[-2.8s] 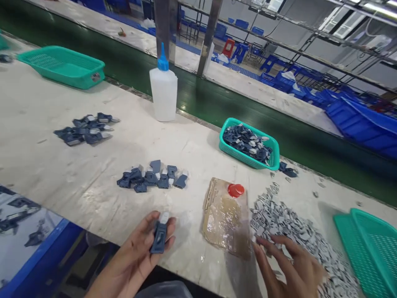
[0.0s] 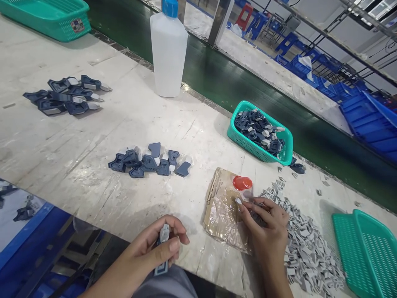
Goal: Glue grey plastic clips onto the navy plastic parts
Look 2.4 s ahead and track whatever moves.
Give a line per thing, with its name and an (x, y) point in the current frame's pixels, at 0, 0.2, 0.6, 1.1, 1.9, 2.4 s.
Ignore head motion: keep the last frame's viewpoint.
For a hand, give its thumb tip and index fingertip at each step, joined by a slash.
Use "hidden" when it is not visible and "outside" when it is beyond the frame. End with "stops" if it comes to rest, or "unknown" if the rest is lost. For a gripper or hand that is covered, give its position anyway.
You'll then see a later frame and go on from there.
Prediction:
navy plastic part with grey tip: (163, 252) (166, 245) (167, 247) (182, 245) (185, 252) (189, 250)
small grey plastic clip: (238, 201) (237, 201) (237, 201) (251, 209) (249, 212) (205, 255)
left hand: (182, 233)/(183, 238) (174, 232)/(182, 223) (172, 237)/(181, 218) (177, 238)/(186, 213) (184, 250)/(190, 237) (191, 248)/(194, 236)
right hand: (241, 207)/(244, 203) (239, 207)/(243, 203) (239, 206)/(243, 202) (251, 214)/(254, 210) (257, 222)/(258, 219) (211, 255)/(210, 257)

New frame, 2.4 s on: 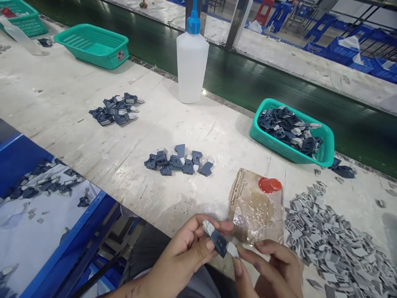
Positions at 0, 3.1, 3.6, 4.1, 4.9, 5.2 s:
navy plastic part with grey tip: (217, 240) (208, 235) (136, 140) hidden hidden hidden
navy plastic part with grey tip: (206, 168) (206, 168) (206, 168) (206, 168) (206, 168) (213, 174)
left hand: (219, 237)/(221, 228) (214, 239)/(209, 225) (149, 149)/(149, 142) (173, 127)/(176, 124) (210, 174)/(208, 168) (210, 182)/(216, 182)

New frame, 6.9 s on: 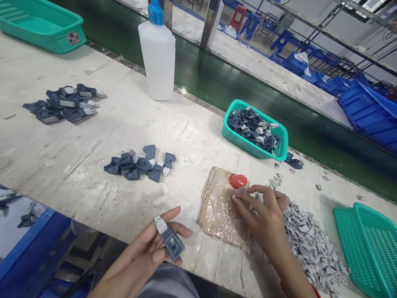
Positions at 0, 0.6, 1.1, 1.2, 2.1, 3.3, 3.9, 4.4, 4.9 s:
navy plastic part with grey tip: (171, 242) (182, 237) (185, 237) (185, 237) (187, 236) (138, 202) hidden hidden hidden
navy plastic part with grey tip: (169, 161) (169, 161) (169, 161) (169, 161) (169, 161) (169, 161) (169, 161) (167, 167) (164, 177)
small grey plastic clip: (234, 196) (233, 196) (242, 197) (237, 198) (194, 238) hidden hidden hidden hidden
left hand: (165, 233)/(178, 210) (180, 236)/(185, 230) (180, 236)/(183, 226) (180, 235)/(183, 228) (186, 236)/(188, 231) (141, 200)/(141, 177) (126, 127)/(127, 118) (169, 153)/(182, 161) (169, 175)/(171, 169)
right hand: (239, 198)/(237, 197) (239, 199)/(238, 197) (242, 201)/(245, 198) (242, 203)/(244, 200) (198, 244)/(198, 237) unknown

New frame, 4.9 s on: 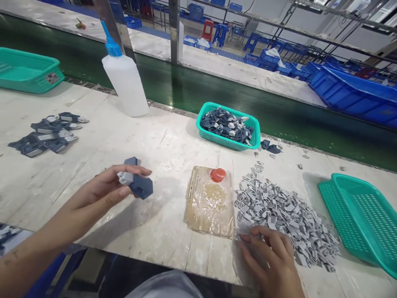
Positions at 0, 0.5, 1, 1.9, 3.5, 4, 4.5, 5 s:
navy plastic part with grey tip: (139, 185) (156, 232) (150, 235) (169, 242) (102, 202) (67, 124) hidden hidden
navy plastic part with grey tip: (136, 184) (136, 184) (136, 184) (136, 184) (136, 184) (136, 184) (136, 184) (143, 188)
small grey plastic clip: (239, 238) (221, 198) (213, 191) (213, 195) hidden hidden hidden hidden
left hand: (135, 180)/(141, 175) (147, 220)/(157, 213) (144, 224)/(153, 219) (165, 235)/(170, 227) (113, 203)/(117, 187) (79, 127)/(73, 120) (132, 188)/(134, 178) (133, 196)/(149, 191)
right hand: (243, 244)/(244, 239) (227, 201)/(228, 199) (216, 191)/(216, 191) (216, 199)/(217, 196) (242, 237)/(244, 226) (249, 222)/(250, 213) (250, 227)/(247, 218) (251, 227)/(249, 218)

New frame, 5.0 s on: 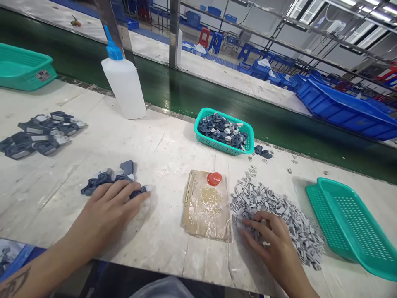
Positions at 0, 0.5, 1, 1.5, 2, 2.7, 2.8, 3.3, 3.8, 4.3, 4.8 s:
navy plastic part with grey tip: (140, 192) (137, 219) (146, 234) (146, 234) (151, 237) (149, 243) (150, 241) (140, 245) (146, 249) (156, 244) (159, 243)
small grey plastic clip: hidden hidden hidden hidden (239, 227) (238, 219) (233, 208) (205, 195) (207, 193) (207, 205) (168, 245)
left hand: (130, 201)/(146, 195) (138, 217)/(140, 208) (147, 232)/(147, 219) (149, 232)/(150, 220) (152, 236)/(152, 223) (149, 244)/(152, 224) (146, 240)/(152, 222) (130, 238)/(145, 219) (139, 240)/(151, 227) (153, 238)/(159, 234) (158, 240)/(163, 236)
right hand: (246, 230)/(245, 221) (244, 231)/(243, 222) (245, 229)/(242, 226) (245, 230)/(243, 225) (245, 228)/(242, 225) (242, 220)/(242, 218) (236, 210)/(235, 207) (208, 194)/(208, 196) (210, 195)/(210, 194) (209, 207)/(212, 206) (175, 248)/(172, 242)

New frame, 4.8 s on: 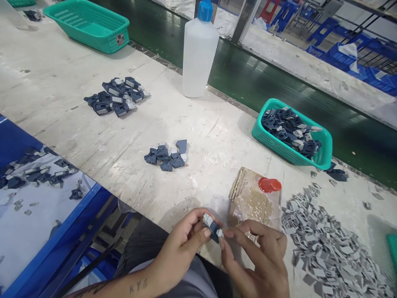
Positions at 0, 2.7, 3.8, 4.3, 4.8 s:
navy plastic part with grey tip: (182, 147) (185, 145) (213, 229) (204, 237) (211, 234)
small grey plastic clip: hidden (296, 245) (264, 197) (258, 195) (266, 206)
left hand: (213, 226)/(217, 224) (195, 139)/(194, 142) (219, 218)/(220, 209) (202, 226)/(210, 222) (209, 223)/(212, 214)
right hand: (225, 239)/(227, 234) (305, 254)/(305, 245) (268, 197)/(268, 198) (264, 196)/(263, 197) (275, 212)/(278, 211)

